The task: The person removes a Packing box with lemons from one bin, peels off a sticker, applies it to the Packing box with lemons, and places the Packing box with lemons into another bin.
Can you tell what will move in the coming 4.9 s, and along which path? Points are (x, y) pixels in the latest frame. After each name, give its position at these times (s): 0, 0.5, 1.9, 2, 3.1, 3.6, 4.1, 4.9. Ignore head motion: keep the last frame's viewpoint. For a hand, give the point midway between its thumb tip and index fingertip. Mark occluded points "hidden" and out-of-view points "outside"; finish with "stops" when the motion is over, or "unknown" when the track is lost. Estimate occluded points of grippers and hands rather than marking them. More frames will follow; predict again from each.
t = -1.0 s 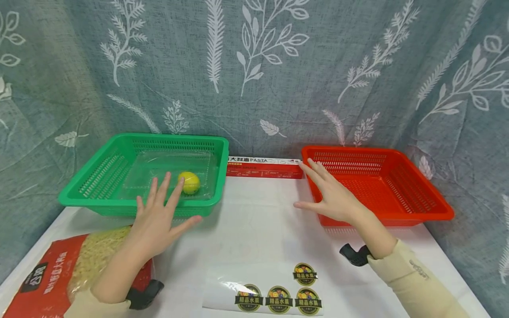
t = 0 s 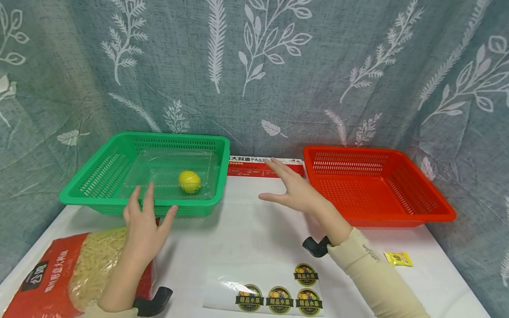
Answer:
left hand: (156, 193) (144, 196) stops
right hand: (253, 177) (232, 179) (189, 184) (188, 184) (180, 176) (184, 174) stops

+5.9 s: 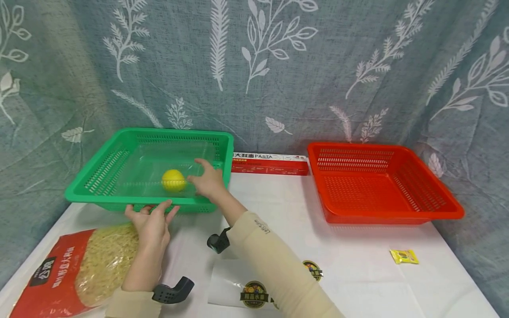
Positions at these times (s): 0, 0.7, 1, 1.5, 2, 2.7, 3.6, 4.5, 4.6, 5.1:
clear plastic box with a lemon: (166, 169) (164, 164) (169, 164) (177, 159) (200, 158) (235, 172) (267, 199) (271, 220) (271, 222) (270, 228)
right hand: (184, 168) (191, 161) (197, 158) (211, 153) (236, 154) (271, 169) (303, 201) (308, 223) (308, 224) (306, 229)

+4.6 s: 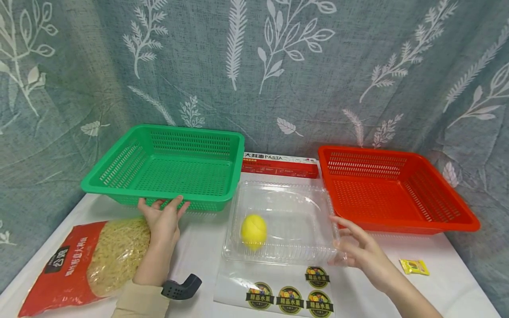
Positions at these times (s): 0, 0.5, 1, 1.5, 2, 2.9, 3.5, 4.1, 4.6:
clear plastic box with a lemon: (282, 223) (281, 230) (282, 235) (281, 224) (280, 218) stops
left hand: (155, 192) (154, 193) (154, 194) (154, 193) (154, 194) (156, 194) (154, 192) (155, 194) (163, 199)
right hand: (318, 227) (317, 233) (317, 237) (314, 229) (312, 222) (308, 218) (308, 219) (310, 219) (316, 230)

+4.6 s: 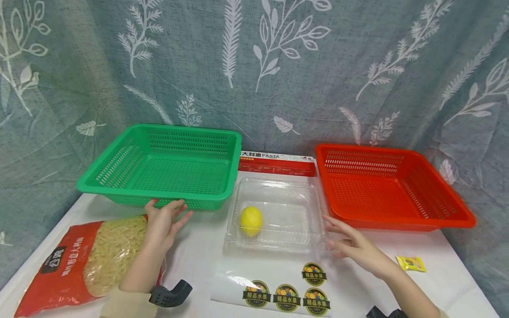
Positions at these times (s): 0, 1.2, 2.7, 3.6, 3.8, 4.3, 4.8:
left hand: (160, 197) (234, 246) (264, 267) stops
right hand: (314, 227) (322, 255) (306, 265) (308, 267) (310, 267) (313, 266) (312, 262)

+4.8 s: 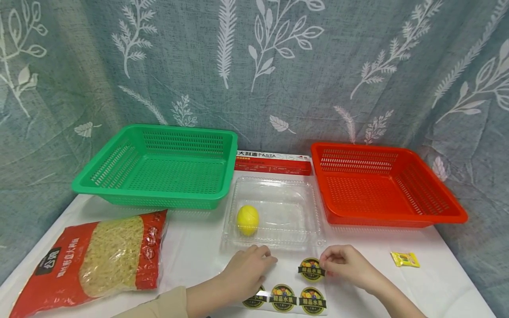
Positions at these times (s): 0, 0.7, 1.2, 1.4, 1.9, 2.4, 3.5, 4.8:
round black and gold fruit sticker: (312, 270) (302, 261) (290, 252) (288, 247) (284, 231) (280, 214) (275, 205) (273, 206)
left hand: (260, 267) (271, 259) (271, 249) (270, 244) (266, 228) (263, 212) (263, 203) (260, 204)
right hand: (308, 261) (300, 253) (289, 245) (286, 241) (285, 226) (279, 211) (276, 205) (268, 196)

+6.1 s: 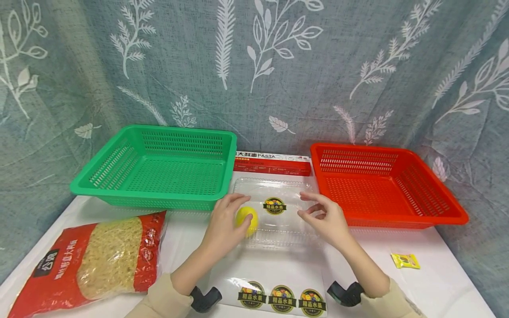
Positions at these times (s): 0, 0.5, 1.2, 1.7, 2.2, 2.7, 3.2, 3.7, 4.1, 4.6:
left hand: (242, 205) (233, 207) stops
right hand: (288, 203) (302, 208) (319, 215) (341, 217) (364, 218) (381, 221) (386, 222) (387, 220) (388, 216) (390, 213)

